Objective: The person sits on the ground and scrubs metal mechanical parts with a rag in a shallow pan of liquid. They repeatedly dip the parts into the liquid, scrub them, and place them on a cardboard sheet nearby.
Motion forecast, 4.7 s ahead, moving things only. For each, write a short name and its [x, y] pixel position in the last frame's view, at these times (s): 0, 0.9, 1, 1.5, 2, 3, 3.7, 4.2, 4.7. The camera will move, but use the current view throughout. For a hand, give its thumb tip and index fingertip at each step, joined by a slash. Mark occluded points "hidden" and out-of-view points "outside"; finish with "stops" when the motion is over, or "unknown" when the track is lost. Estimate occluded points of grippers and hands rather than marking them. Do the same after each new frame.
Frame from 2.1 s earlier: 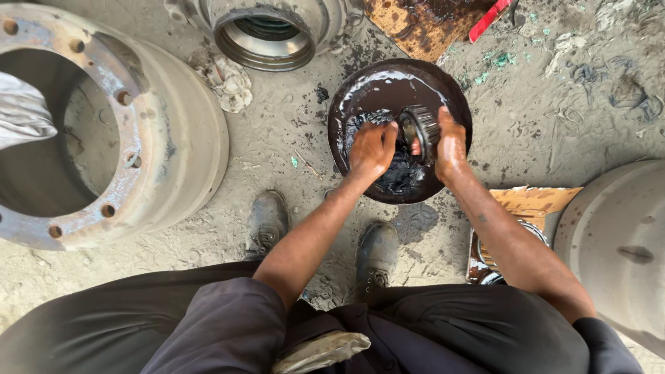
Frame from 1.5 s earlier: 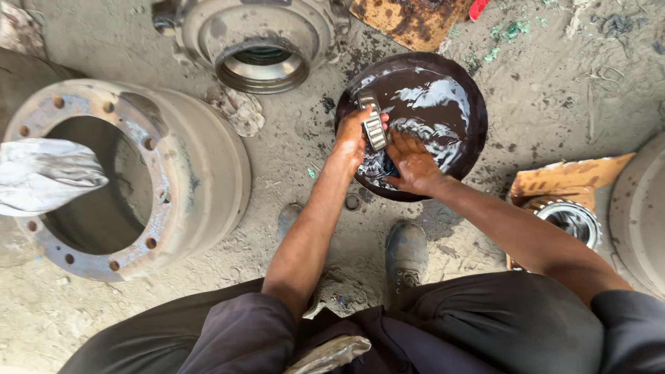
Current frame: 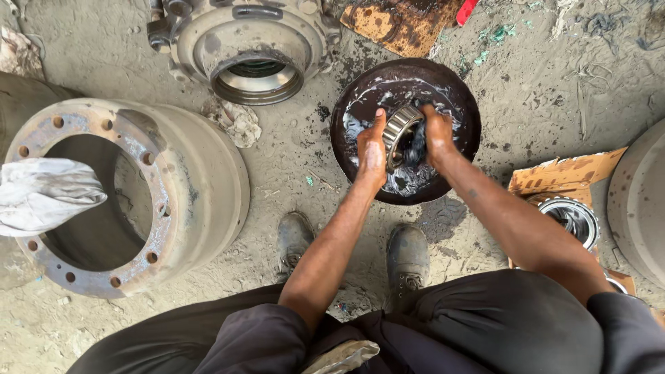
steel tapered roller bearing: [402, 135] [418, 98] [418, 100] [405, 112] [394, 124] [385, 128] [396, 139] [404, 148] [404, 133]
dark wet rag: [416, 143] [414, 123] [413, 127] [393, 142] [421, 135] [421, 132] [392, 146] [432, 131] [435, 123]
left hand: [381, 116]/[395, 136] [404, 88]/[414, 113] [403, 90]/[413, 109] [404, 96]/[409, 130] [368, 97]/[377, 113] [370, 113]/[381, 117] [385, 137]/[395, 137] [399, 125]/[402, 147] [379, 108]/[393, 122]
right hand: [421, 105]/[439, 108] [422, 110]/[426, 91] [420, 110]/[422, 94] [420, 132]/[415, 105] [423, 130]/[444, 111] [420, 153]/[415, 134] [395, 150]/[392, 135] [422, 119]/[432, 104] [420, 107]/[425, 99]

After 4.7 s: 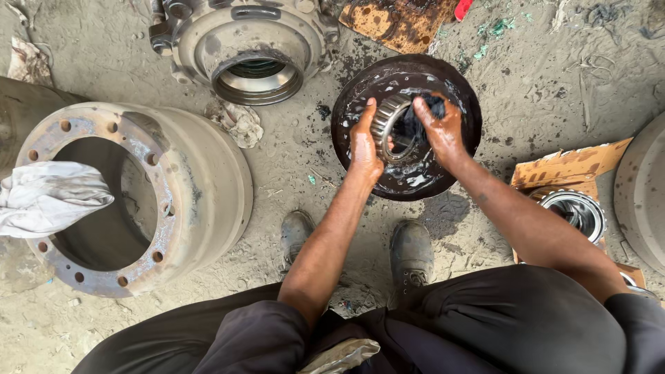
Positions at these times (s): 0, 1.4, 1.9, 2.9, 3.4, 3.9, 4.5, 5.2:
steel tapered roller bearing: [396, 130] [378, 139] [366, 138] [377, 139] [380, 137] [382, 139] [381, 130] [381, 122]
dark wet rag: [420, 119] [420, 118] [374, 138] stops
left hand: [370, 105]/[385, 118] [373, 118]/[369, 139] [357, 112]/[360, 131] [356, 111]/[364, 123] [358, 110]/[367, 123] [366, 111]/[373, 128] [361, 107]/[370, 124] [368, 106]/[375, 124]
right hand: [412, 102]/[418, 95] [435, 115]/[442, 103] [416, 131]/[418, 124] [392, 118]/[391, 110] [395, 117]/[395, 112] [393, 118]/[388, 117] [407, 117]/[406, 115] [387, 156]/[383, 150]

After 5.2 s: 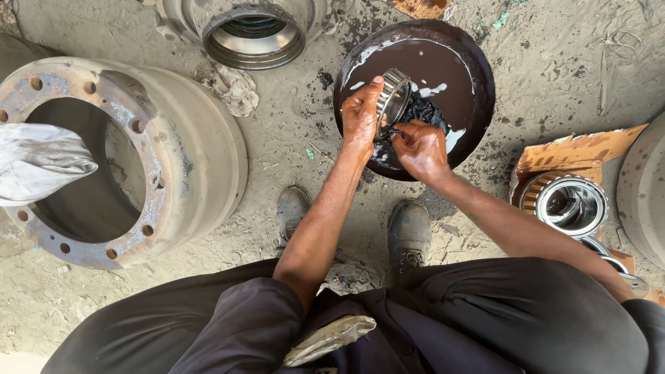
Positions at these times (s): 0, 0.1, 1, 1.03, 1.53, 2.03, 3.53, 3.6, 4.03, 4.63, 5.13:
steel tapered roller bearing: [392, 99] [395, 98] [382, 108] [381, 109] [376, 113] hidden [402, 105] [397, 108] [379, 113] [378, 111] [390, 123]
dark wet rag: [422, 114] [422, 114] [421, 123] [422, 120] [406, 126] [414, 143] [428, 99] [426, 101] [433, 107] [425, 116] [411, 100]
left hand: [379, 80]/[385, 101] [379, 83]/[387, 100] [367, 86]/[374, 102] [365, 86]/[373, 102] [361, 88]/[376, 97] [373, 121]/[380, 117] [391, 84]/[392, 91] [390, 84]/[399, 94] [357, 87]/[387, 91] [358, 82]/[386, 90] [383, 92]/[404, 101]
right hand: [395, 135]/[390, 129] [393, 139]/[391, 134] [421, 105]/[429, 81] [413, 113]/[425, 81] [431, 144]/[405, 118] [399, 149]/[406, 128] [426, 98]/[434, 100] [419, 105]/[425, 100] [433, 119]/[431, 102] [425, 117]/[417, 96] [420, 105]/[411, 83]

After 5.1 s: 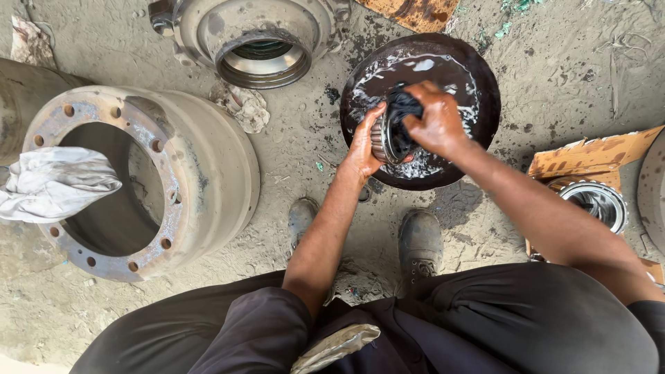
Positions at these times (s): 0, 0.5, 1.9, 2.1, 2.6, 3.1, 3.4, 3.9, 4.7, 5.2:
steel tapered roller bearing: [387, 135] [390, 123] [402, 124] [401, 130] [415, 114] [415, 114] [415, 113] [401, 107] [387, 102] [395, 101]
dark wet rag: [404, 112] [418, 126] hidden hidden [415, 157] [413, 150] [411, 147] [410, 141] [426, 111] [408, 139]
left hand: [377, 106]/[400, 114] [397, 103]/[390, 88] [388, 99]/[403, 108] [393, 82]/[410, 103] [402, 77]/[418, 96] [400, 80]/[424, 102] [399, 82]/[421, 103] [385, 87]/[393, 93] [372, 88]/[381, 89] [383, 91]/[391, 93]
right hand: [415, 117]/[406, 96] [416, 128]/[418, 108] [389, 131]/[422, 100] [393, 165]/[409, 116] [446, 96]/[433, 102] [446, 91]/[415, 112] [445, 89]/[417, 111] [411, 154]/[422, 126] [423, 119]/[427, 103] [423, 151]/[413, 129]

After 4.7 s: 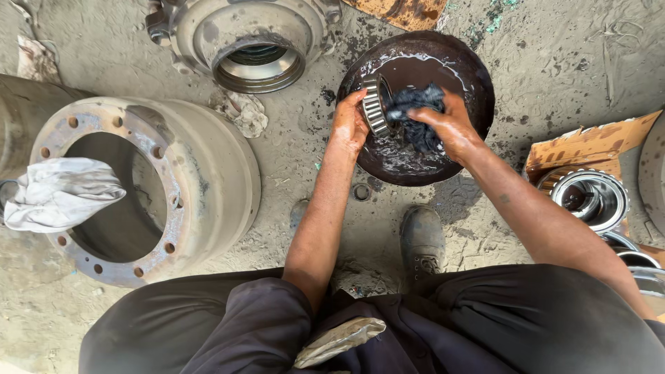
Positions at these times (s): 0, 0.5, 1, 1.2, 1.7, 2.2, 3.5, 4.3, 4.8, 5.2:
steel tapered roller bearing: [377, 105] [386, 104] [390, 107] [393, 109] [406, 101] [411, 105] [403, 115] [389, 124] [408, 140] [468, 179]
dark wet rag: [418, 112] [402, 141] [416, 133] [415, 146] stops
left hand: [362, 91]/[371, 92] [373, 95]/[381, 96] [373, 92]/[381, 93] [387, 100]/[394, 99] [399, 113]/[411, 94] [381, 85]/[407, 93] [384, 88]/[397, 91] [399, 110]/[400, 117] [411, 102]/[411, 125] [468, 137]/[463, 159]
right hand: [413, 121]/[416, 104] [415, 153]/[403, 131] [415, 149]/[414, 120] [412, 120]/[408, 112] [416, 108]/[413, 105] [393, 137]/[429, 71] [416, 113]/[418, 97] [416, 122]/[392, 129] [420, 152]/[424, 148] [485, 197]/[493, 189]

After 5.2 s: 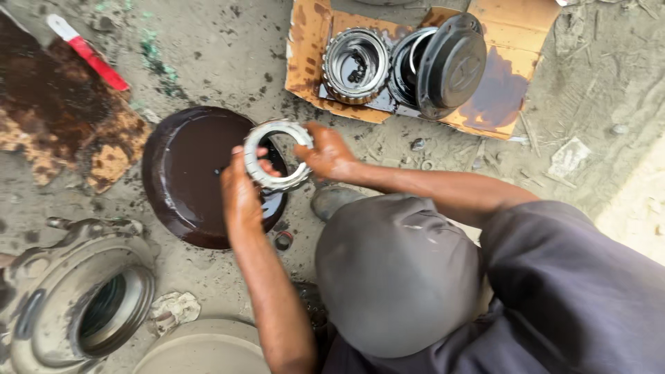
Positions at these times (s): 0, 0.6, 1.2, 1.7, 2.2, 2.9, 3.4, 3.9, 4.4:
steel tapered roller bearing: [279, 155] [363, 102] [417, 40] [366, 60] [365, 67] [366, 65] [361, 77] [361, 77] hidden
left hand: [233, 150]/[259, 153] [218, 151]/[226, 149] [269, 127]/[271, 124] [276, 133]/[275, 134] [273, 135]/[275, 136] [261, 143]/[264, 145] [243, 146]/[255, 147] [225, 178]/[221, 194] [236, 153]/[228, 149]
right hand: [295, 149]/[298, 133] [387, 103]/[389, 93] [433, 35]/[441, 31] [381, 49]/[385, 45] [380, 58]/[400, 64] [381, 67]/[392, 21] [364, 62]/[364, 24] [274, 167]/[267, 160] [249, 153]/[226, 155]

